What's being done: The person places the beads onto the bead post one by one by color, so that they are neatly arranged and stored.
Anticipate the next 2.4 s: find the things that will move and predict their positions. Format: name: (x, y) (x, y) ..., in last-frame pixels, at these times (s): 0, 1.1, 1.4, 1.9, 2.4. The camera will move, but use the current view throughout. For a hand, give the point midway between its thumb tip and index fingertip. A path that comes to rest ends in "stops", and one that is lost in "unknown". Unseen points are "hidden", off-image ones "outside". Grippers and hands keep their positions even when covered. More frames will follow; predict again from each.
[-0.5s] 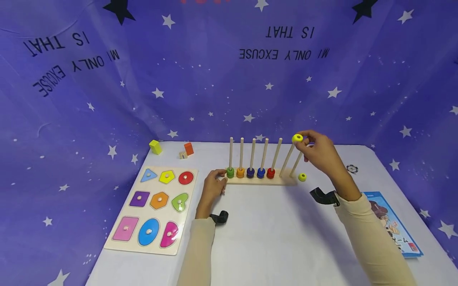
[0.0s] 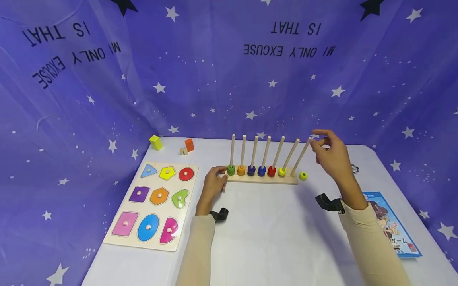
yellow wooden bead: (303, 176) (311, 173) (324, 147) (300, 137) (283, 170)
right hand: (311, 136) (310, 174) (321, 148) (299, 138) (307, 141)

